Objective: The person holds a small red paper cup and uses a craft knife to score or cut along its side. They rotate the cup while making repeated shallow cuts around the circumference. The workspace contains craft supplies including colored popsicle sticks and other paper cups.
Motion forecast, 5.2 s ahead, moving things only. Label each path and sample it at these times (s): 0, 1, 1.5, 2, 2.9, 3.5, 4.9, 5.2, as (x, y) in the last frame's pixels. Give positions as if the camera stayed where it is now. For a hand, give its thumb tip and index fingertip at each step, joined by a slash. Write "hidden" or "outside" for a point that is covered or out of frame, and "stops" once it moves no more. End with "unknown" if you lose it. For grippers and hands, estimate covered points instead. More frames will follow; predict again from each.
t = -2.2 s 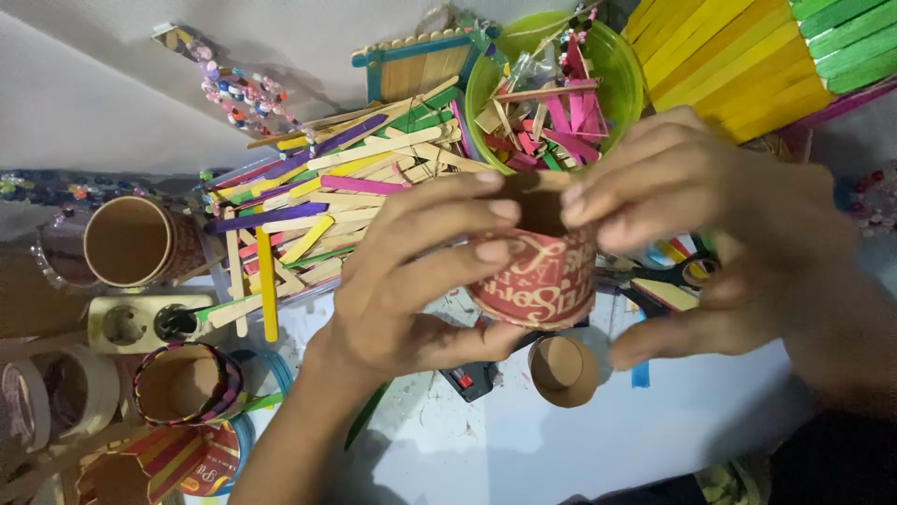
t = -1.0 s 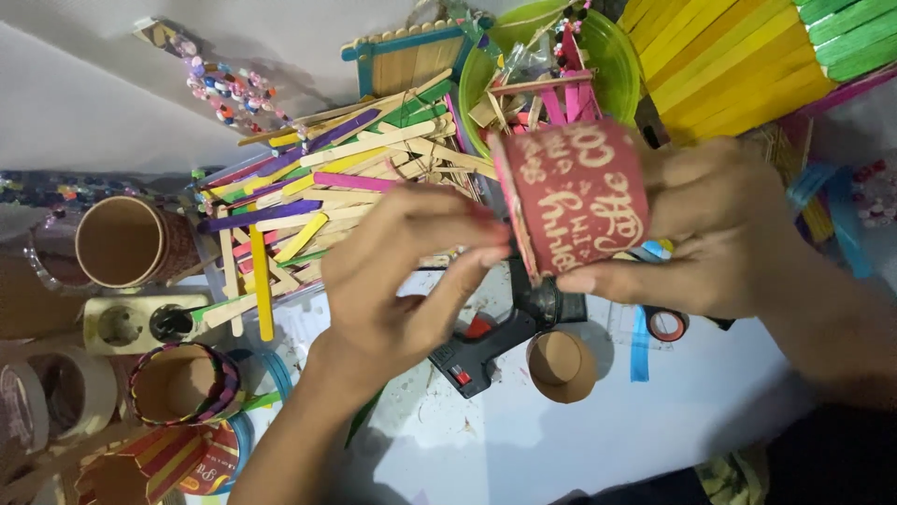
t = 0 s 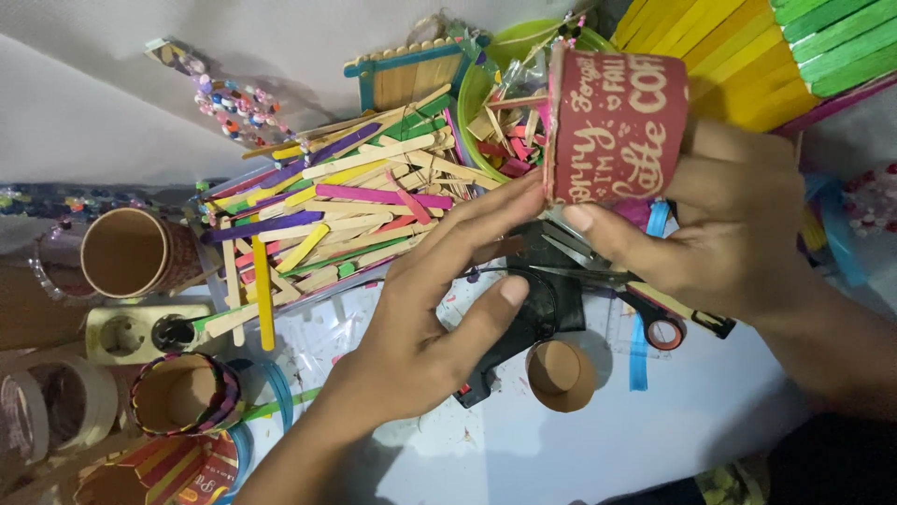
red printed paper cup: (617, 126) (589, 141) (585, 144) (563, 208) (540, 224) (526, 236) (520, 224) (517, 215)
left hand: (520, 280)/(541, 192) (523, 295)/(533, 209) (522, 311)/(521, 211) (496, 268)/(488, 201) (514, 273)/(488, 221) (517, 286)/(496, 196) (524, 279)/(515, 256) (512, 272)/(511, 254)
right hand: (569, 200)/(579, 172) (565, 221)/(582, 198) (566, 217)/(575, 190) (574, 242)/(584, 157) (539, 311)/(557, 208) (547, 296)/(547, 257) (531, 291)/(540, 252) (545, 269)/(557, 247)

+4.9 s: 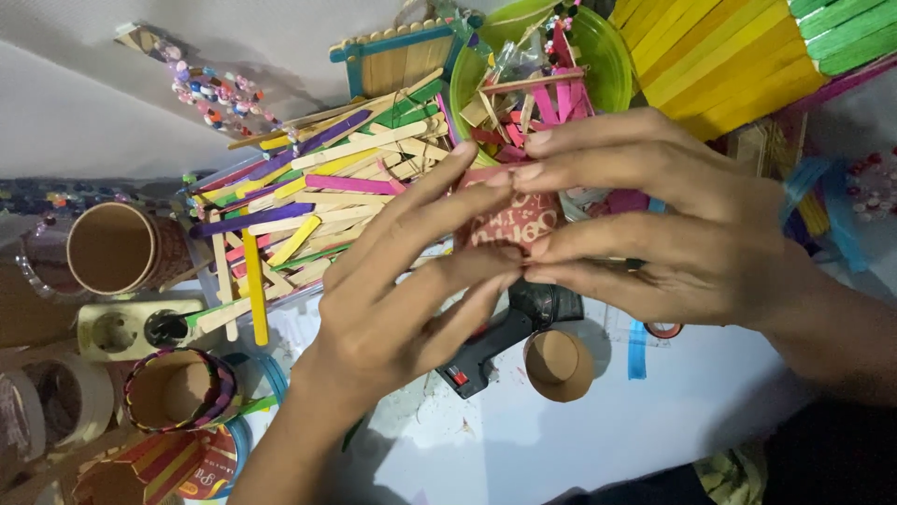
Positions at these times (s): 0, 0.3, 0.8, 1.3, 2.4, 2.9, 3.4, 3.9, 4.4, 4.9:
red printed paper cup: (513, 217) (510, 208) (509, 196) (517, 169) (514, 209) (516, 197) (512, 192) (505, 187) (495, 186) (506, 178)
left hand: (517, 275)/(508, 251) (504, 268)/(503, 249) (504, 266)/(493, 247) (524, 253)/(501, 217) (346, 196)/(365, 183) (520, 256)/(505, 241) (506, 238)/(507, 238) (529, 262)/(523, 219) (474, 238)/(487, 236) (490, 239)/(485, 247)
right hand: (525, 286)/(534, 246) (540, 263)/(552, 241) (529, 261)/(552, 226) (536, 224)/(576, 203) (545, 262)/(568, 231) (536, 256)/(561, 240) (530, 246)/(559, 237) (532, 254)/(545, 235) (529, 240)/(547, 218) (534, 248)/(552, 227)

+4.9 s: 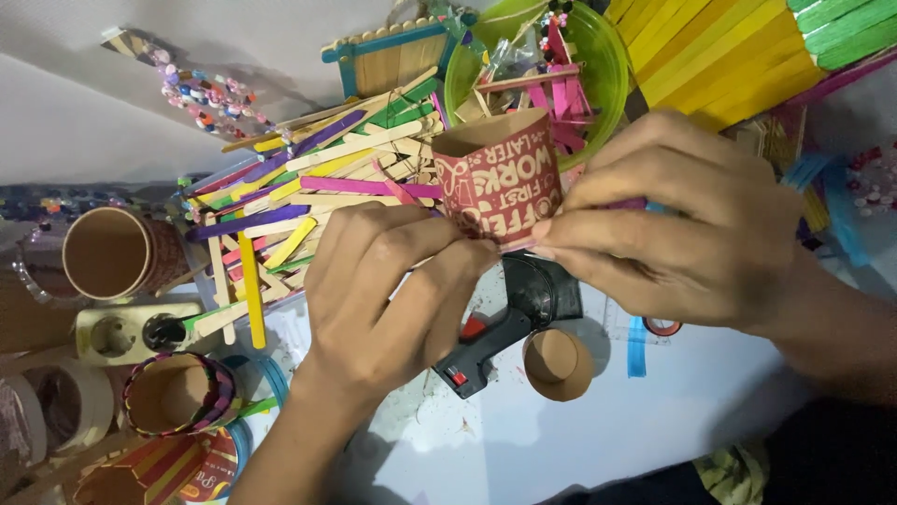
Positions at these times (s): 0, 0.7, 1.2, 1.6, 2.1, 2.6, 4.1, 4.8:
red printed paper cup: (498, 180) (506, 171) (478, 163) (474, 161) (472, 164) (504, 193) (481, 179) (477, 196)
left hand: (483, 242)/(477, 250) (469, 235)/(443, 223) (442, 223)/(427, 224) (452, 216)/(447, 216) (431, 218)/(432, 214) (479, 253)/(457, 238) (462, 236)/(461, 242) (468, 247)/(474, 240)
right hand: (528, 250)/(545, 228) (548, 228)/(583, 201) (583, 182)/(597, 168) (572, 216)/(568, 195) (557, 159)/(571, 43) (545, 257)/(566, 199) (535, 233)/(531, 227) (512, 250)/(527, 229)

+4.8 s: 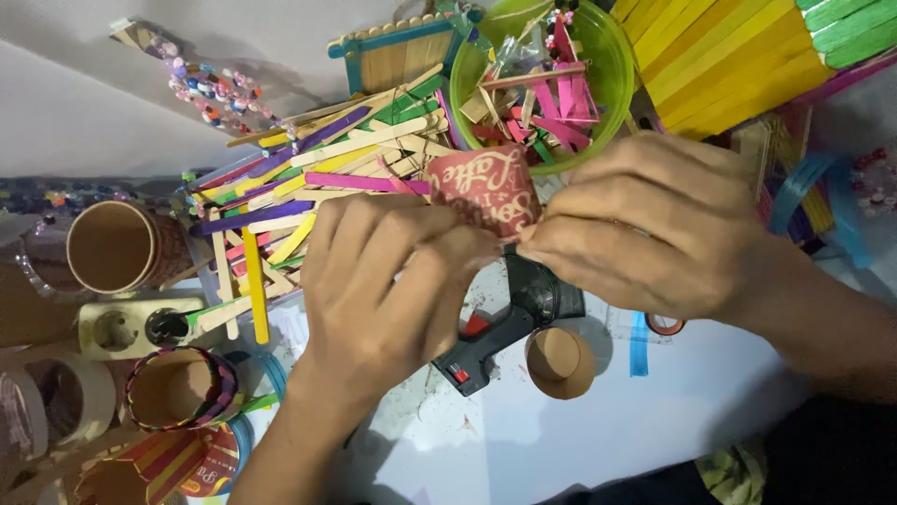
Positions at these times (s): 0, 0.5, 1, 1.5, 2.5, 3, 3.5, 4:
red printed paper cup: (484, 192) (506, 205) (510, 205) (510, 191) (509, 166) (494, 232) (479, 223) (495, 235)
left hand: (475, 242)/(481, 236) (509, 246)/(489, 234) (499, 251)/(485, 217) (519, 259)/(490, 233) (475, 225)/(479, 242) (519, 309)/(476, 269) (508, 286)/(467, 280) (520, 301)/(483, 257)
right hand: (518, 246)/(533, 226) (527, 244)/(527, 227) (532, 252)/(535, 214) (523, 243)/(528, 224) (539, 235)/(557, 221) (557, 241)/(556, 226) (538, 288)/(544, 200) (544, 309)/(544, 204)

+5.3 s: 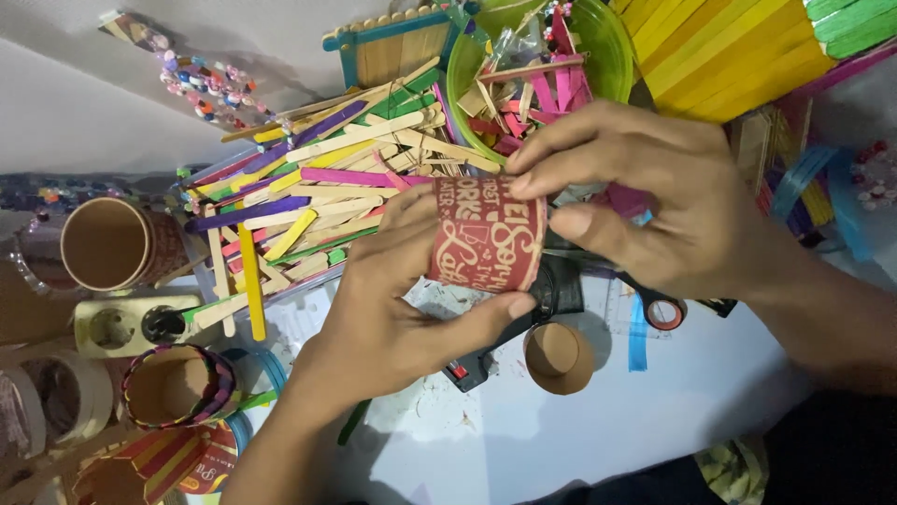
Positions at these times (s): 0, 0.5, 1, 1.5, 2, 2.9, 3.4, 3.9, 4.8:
red printed paper cup: (486, 234) (474, 249) (486, 228) (417, 233) (363, 252) (389, 226) (425, 234) (466, 250) (437, 242)
craft knife with cream handle: (709, 302) (709, 302) (709, 302) (709, 302) (709, 302) (622, 259) (644, 278) (507, 229) (515, 267)
black scissors with red-lined handles: (631, 282) (631, 282) (631, 282) (631, 282) (618, 267) (543, 266) stops
left hand: (530, 305)/(516, 263) (513, 315)/(509, 253) (506, 293)/(473, 226) (459, 307)/(448, 259) (408, 313)/(347, 282) (425, 297)/(382, 237) (462, 303)/(437, 220) (507, 340)/(472, 274) (479, 301)/(453, 268)
right hand: (562, 217)/(526, 184) (537, 261)/(520, 219) (525, 273)/(533, 223) (560, 254)/(567, 220) (665, 292)/(637, 240) (632, 276)/(627, 236) (666, 306)/(659, 253) (532, 280)/(532, 214) (587, 294)/(540, 292)

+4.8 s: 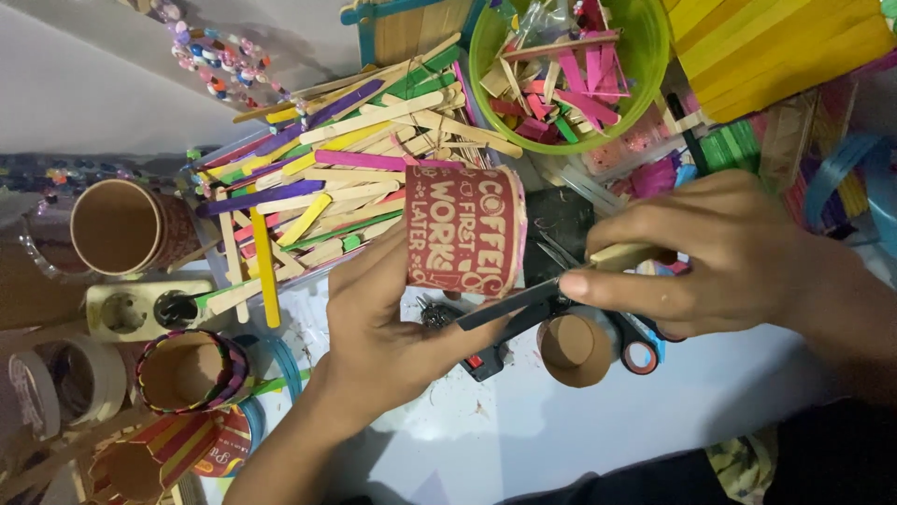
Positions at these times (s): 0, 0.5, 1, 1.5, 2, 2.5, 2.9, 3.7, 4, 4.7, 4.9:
red printed paper cup: (464, 231) (481, 235) (477, 239) (446, 251) (469, 241) (477, 246) (483, 250) (465, 250) (476, 253) stops
craft knife with cream handle: (589, 267) (582, 280) (587, 276) (658, 197) (593, 276) (589, 286) (595, 290) (627, 280) (583, 298) (592, 286) (603, 275)
left hand: (507, 294)/(481, 259) (533, 311)/(505, 258) (534, 309)/(507, 273) (512, 323)/(461, 304) (534, 341)/(489, 288) (533, 327)/(508, 288) (531, 331)/(512, 295) (514, 330)/(488, 301) (515, 328)/(488, 304) (534, 329)/(499, 300) (528, 334)/(482, 314)
right hand: (616, 288)/(568, 285) (571, 323)/(596, 260) (572, 320)/(618, 256) (657, 241)/(720, 249) (575, 314)/(628, 258) (580, 319)/(576, 311) (588, 329)/(579, 314) (603, 298)/(657, 265) (570, 338)/(631, 288) (592, 320)/(576, 313) (606, 321)/(634, 261)

